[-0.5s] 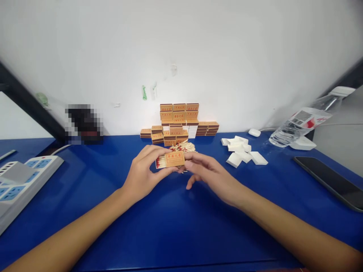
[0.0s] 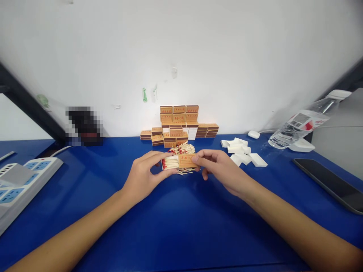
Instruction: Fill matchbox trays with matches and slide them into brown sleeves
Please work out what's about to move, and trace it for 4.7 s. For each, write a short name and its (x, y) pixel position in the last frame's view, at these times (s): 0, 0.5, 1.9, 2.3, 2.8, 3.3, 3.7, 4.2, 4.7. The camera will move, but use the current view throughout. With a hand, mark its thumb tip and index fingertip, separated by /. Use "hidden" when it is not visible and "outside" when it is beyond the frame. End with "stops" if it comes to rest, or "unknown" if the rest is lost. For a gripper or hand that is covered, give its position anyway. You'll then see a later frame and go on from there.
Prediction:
brown matchbox sleeve: (188, 161) (189, 159) (202, 122) stops
white matchbox tray: (171, 162) (171, 163) (168, 164) (169, 164) (181, 159) (185, 145) (184, 145) (183, 144) (187, 144)
left hand: (177, 172)/(174, 156) (176, 171)/(173, 155) (174, 173)/(172, 157) (175, 174)/(172, 156) (175, 171)/(171, 155) (181, 184)/(183, 173) stops
right hand: (190, 158)/(195, 166) (191, 154)/(201, 163) (213, 135)/(216, 133) (204, 139)/(210, 140) (179, 152)/(184, 165) (186, 145)/(187, 148) (187, 147)/(186, 145) (187, 147)/(185, 143) (190, 142)/(192, 143)

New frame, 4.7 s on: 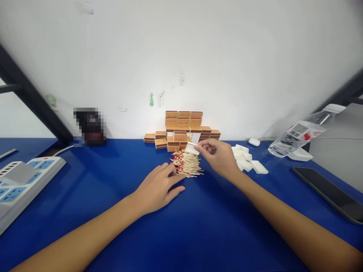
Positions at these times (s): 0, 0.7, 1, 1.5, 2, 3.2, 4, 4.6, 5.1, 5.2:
white matchbox tray: (192, 149) (244, 145) (248, 152) (248, 152) hidden hidden hidden hidden hidden hidden
brown matchbox sleeve: (161, 141) (161, 141) (161, 141) (161, 140) (155, 139) (187, 164) (196, 157) (215, 128) stops
white matchbox tray: hidden hidden hidden hidden hidden (175, 167) (181, 163) (181, 166) stops
left hand: (184, 188)/(187, 177) (182, 184)/(185, 174) (156, 148)/(154, 141) (164, 146)/(155, 142) (161, 147)/(154, 139) (181, 175)/(180, 160) (179, 171)/(177, 158) (180, 175)/(180, 158) (181, 176)/(179, 161) (181, 176)/(180, 161)
right hand: (195, 146)/(197, 148) (241, 142)/(250, 148) (243, 141)/(248, 146) (238, 139)/(239, 143) (229, 135)/(228, 139) (194, 158)/(199, 169) (202, 153)/(207, 162) (217, 128)/(224, 132) (188, 157)/(186, 164) (184, 159)/(185, 170)

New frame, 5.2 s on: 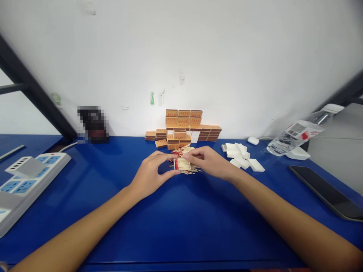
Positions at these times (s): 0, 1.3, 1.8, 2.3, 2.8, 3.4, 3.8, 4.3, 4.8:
white matchbox tray: (182, 164) (193, 154) (229, 152) hidden hidden hidden hidden hidden hidden
brown matchbox sleeve: (161, 144) (161, 144) (161, 144) (161, 144) (168, 147) (185, 159) (185, 161) (211, 140) (206, 123)
left hand: (179, 172)/(179, 158) (184, 213)/(185, 152) (189, 191)/(191, 152) (159, 147)/(155, 141) (167, 153)/(160, 146) (184, 165)/(179, 158) (185, 169)/(181, 158) (177, 165)/(175, 156) (178, 170)/(176, 157)
right hand: (183, 156)/(183, 167) (198, 153)/(198, 154) (232, 151)/(236, 155) (211, 153)/(215, 156) (202, 151)/(200, 154) (198, 151)/(193, 158) (191, 159)/(192, 166) (214, 139)/(216, 145) (208, 121)/(213, 125)

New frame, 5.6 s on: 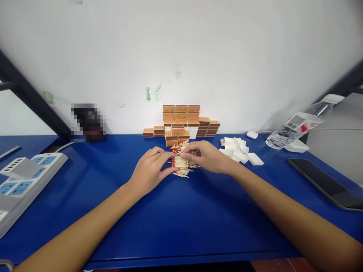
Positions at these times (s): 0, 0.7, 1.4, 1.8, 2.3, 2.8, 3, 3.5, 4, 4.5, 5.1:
white matchbox tray: (180, 162) (181, 161) (180, 157) (181, 156) (195, 140) (239, 143) hidden hidden hidden hidden hidden
brown matchbox sleeve: (148, 131) (148, 131) (148, 131) (148, 131) (148, 131) (148, 131) (148, 131) (149, 131) (155, 135) (175, 157) (189, 158)
left hand: (178, 168)/(176, 156) (178, 166)/(180, 156) (176, 168)/(178, 153) (181, 178)/(181, 151) (183, 176)/(181, 146) (182, 172)/(179, 144) (158, 146)/(153, 133) (152, 136)/(148, 128) (159, 141)/(152, 132) (181, 164)/(180, 153) (184, 168)/(184, 152)
right hand: (180, 154)/(183, 161) (182, 157)/(187, 161) (185, 160)/(186, 161) (187, 159)/(186, 158) (202, 139)/(202, 140) (231, 139)/(240, 143) (213, 152)/(216, 145) (221, 147)/(223, 145) (214, 136)/(215, 139) (195, 149)/(189, 154) (190, 156)/(195, 165)

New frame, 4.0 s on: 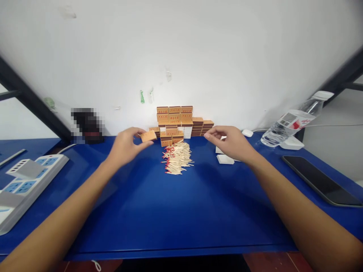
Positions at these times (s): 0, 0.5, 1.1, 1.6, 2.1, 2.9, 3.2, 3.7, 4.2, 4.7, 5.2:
brown matchbox sleeve: (148, 136) (165, 157) (177, 157) (214, 130) (208, 120) stops
white matchbox tray: hidden hidden (167, 159) (162, 155) (161, 153) (156, 153) (158, 152) (157, 152) (155, 151) (161, 143) (196, 146)
bunch of red-tipped matches: hidden hidden hidden (162, 154) (161, 153) (156, 154) (158, 154) (156, 155) (155, 160) (155, 160) (158, 158)
left hand: (152, 142)/(146, 133) (172, 163)/(170, 153) (174, 167)/(174, 152) (164, 161)/(163, 147) (163, 160)/(161, 148) (156, 161)/(155, 144) (156, 159)/(156, 146) (151, 155)/(153, 150) (150, 154)/(149, 152) (147, 169)/(150, 158) (156, 163)/(153, 163)
right hand: (204, 136)/(205, 139) (183, 149)/(179, 154) (179, 156)/(185, 164) (216, 129)/(221, 131) (212, 119)/(216, 123) (156, 151)/(162, 156) (158, 150)/(164, 154) (159, 151)/(162, 152) (160, 152)/(161, 152) (167, 145)/(167, 144) (199, 143)/(202, 146)

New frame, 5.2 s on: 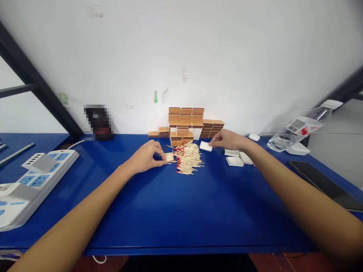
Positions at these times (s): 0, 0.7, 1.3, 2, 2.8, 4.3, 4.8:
white matchbox tray: (206, 147) (215, 152) (234, 157) (236, 155) hidden hidden hidden
brown matchbox sleeve: (164, 129) (164, 129) (164, 129) (164, 130) (179, 146) (210, 138) (205, 142)
brown matchbox: (164, 133) (164, 133) (164, 133) (165, 133) (166, 170) stops
left hand: (168, 162)/(165, 162) (173, 163)/(170, 141) (172, 161)/(173, 148) (166, 137)/(164, 131) (181, 154)/(179, 140) (182, 157)/(178, 145) (182, 159)/(180, 147)
right hand: (209, 144)/(212, 147) (213, 154)/(216, 153) (234, 160)/(233, 155) (233, 151)/(231, 153) (204, 149)/(201, 150) (214, 135)/(216, 143) (205, 143)/(211, 138)

